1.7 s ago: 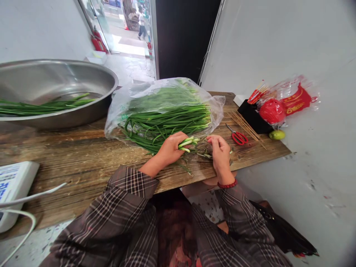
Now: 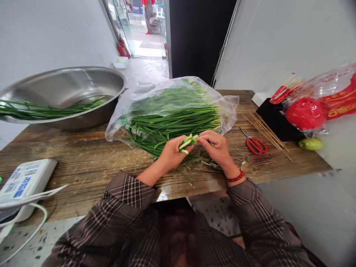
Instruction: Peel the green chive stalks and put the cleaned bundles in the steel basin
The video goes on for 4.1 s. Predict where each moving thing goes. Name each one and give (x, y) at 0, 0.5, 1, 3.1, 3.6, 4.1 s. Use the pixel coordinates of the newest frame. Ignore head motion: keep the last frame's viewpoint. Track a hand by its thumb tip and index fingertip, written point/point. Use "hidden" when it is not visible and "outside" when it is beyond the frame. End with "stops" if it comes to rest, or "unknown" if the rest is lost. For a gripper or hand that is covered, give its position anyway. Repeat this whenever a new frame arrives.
thick bundle of green chives: (174, 148) (171, 142) (154, 133) (266, 108) (289, 108) (269, 114)
left hand: (193, 146)/(193, 147) (185, 137)/(184, 136) (162, 123)/(166, 127) (164, 130)/(169, 122) (161, 127)/(166, 123) (166, 127)/(170, 125)
right hand: (199, 140)/(197, 144) (216, 129)/(210, 138) (180, 170)/(173, 164) outside outside outside

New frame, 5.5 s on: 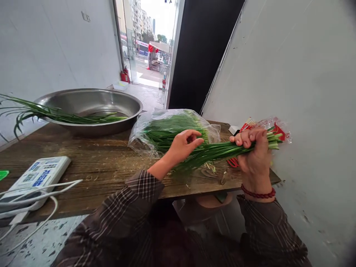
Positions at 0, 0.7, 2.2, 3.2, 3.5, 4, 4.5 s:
thick bundle of green chives: (225, 151) (225, 141) (220, 138) (215, 139) stops
left hand: (201, 138)/(200, 139) (169, 141)/(166, 151) (170, 154)/(167, 158) (167, 147)/(167, 150) (169, 152)/(170, 154) (174, 148)/(174, 151) (177, 147)/(177, 149)
right hand: (270, 128)/(253, 142) (278, 128)/(268, 138) (272, 129)/(264, 138) (266, 128)/(260, 138) (270, 129)/(261, 139) (263, 128)/(256, 137) (257, 129)/(256, 137)

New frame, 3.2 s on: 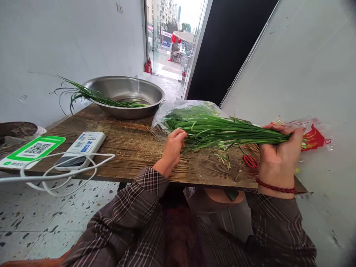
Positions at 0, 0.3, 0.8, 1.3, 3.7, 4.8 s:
thick bundle of green chives: (236, 133) (240, 133) (236, 133) (237, 133) (242, 123) (173, 79)
left hand: (186, 134)/(185, 137) (187, 139)/(188, 142) (192, 136)/(191, 139) (196, 135)/(195, 138) (176, 140)/(177, 137) (181, 90)/(185, 84)
right hand: (303, 126)/(293, 136) (308, 126)/(295, 137) (299, 125)/(289, 134) (290, 125)/(288, 134) (302, 123)/(298, 130) (198, 137)/(195, 137)

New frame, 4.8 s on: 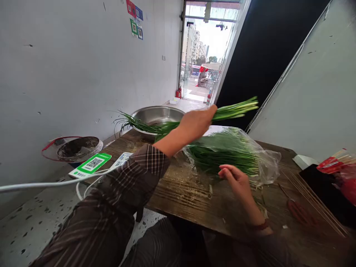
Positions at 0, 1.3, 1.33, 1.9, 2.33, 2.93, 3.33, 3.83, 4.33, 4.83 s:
thick bundle of green chives: (200, 121) (149, 128) (149, 128) (155, 123) (158, 127) stops
small bunch of green chive stalks: hidden hidden hidden hidden hidden hidden hidden (233, 170) (224, 176) (227, 181)
left hand: (207, 121)/(212, 115) (161, 139)/(161, 134) (161, 139)/(160, 134) (168, 127)/(167, 121) unknown
right hand: (224, 169)/(220, 167) (218, 173)/(215, 177) (218, 173)/(215, 177) (218, 172)/(215, 176) (218, 171)/(215, 175) (235, 177)/(231, 179) (263, 177)/(259, 175) (255, 178)/(253, 177) (249, 188)/(245, 185) (240, 190)/(247, 180)

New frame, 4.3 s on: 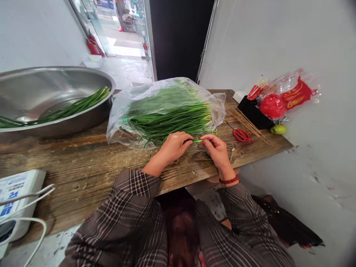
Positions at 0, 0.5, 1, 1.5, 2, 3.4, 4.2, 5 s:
small bunch of green chive stalks: (181, 141) (185, 145) (181, 142) (182, 142) (180, 143) (182, 146) (174, 136) (178, 143)
left hand: (192, 142)/(194, 141) (192, 145)/(191, 147) (188, 143)/(188, 145) (188, 143)/(188, 144) (188, 144)/(188, 143) (194, 151)/(190, 153) (182, 136)/(183, 132) (188, 140)/(191, 140)
right hand: (204, 141)/(201, 139) (198, 146)/(201, 134) (212, 139)/(208, 136) (204, 142)/(200, 140) (209, 140)/(208, 135) (201, 145)/(200, 147) (209, 130)/(207, 128) (199, 144)/(197, 145)

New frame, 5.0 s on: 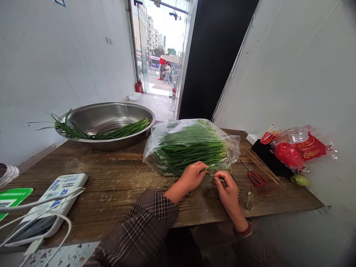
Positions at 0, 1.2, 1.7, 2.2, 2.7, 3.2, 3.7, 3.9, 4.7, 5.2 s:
small bunch of green chive stalks: (197, 171) (193, 170) (193, 170) (194, 171) (194, 171) (193, 165) stops
single green chive stalk: hidden hidden hidden hidden hidden hidden hidden (203, 159) (210, 167) (201, 171)
left hand: (206, 171)/(210, 172) (206, 169)/(200, 175) (205, 168)/(199, 175) (207, 170)/(200, 176) (206, 169)/(201, 175) (204, 165)/(202, 170) (204, 164)/(201, 168) (204, 164)/(200, 169) (204, 161)/(204, 166) (206, 161)/(208, 164)
right hand: (217, 177)/(215, 177) (213, 172)/(212, 173) (233, 164)/(227, 170) (215, 172)/(214, 174) (232, 165)/(229, 171) (229, 158)/(225, 156) (228, 161)/(226, 160) (227, 161)/(225, 158) (229, 174)/(228, 173) (231, 176)/(231, 174)

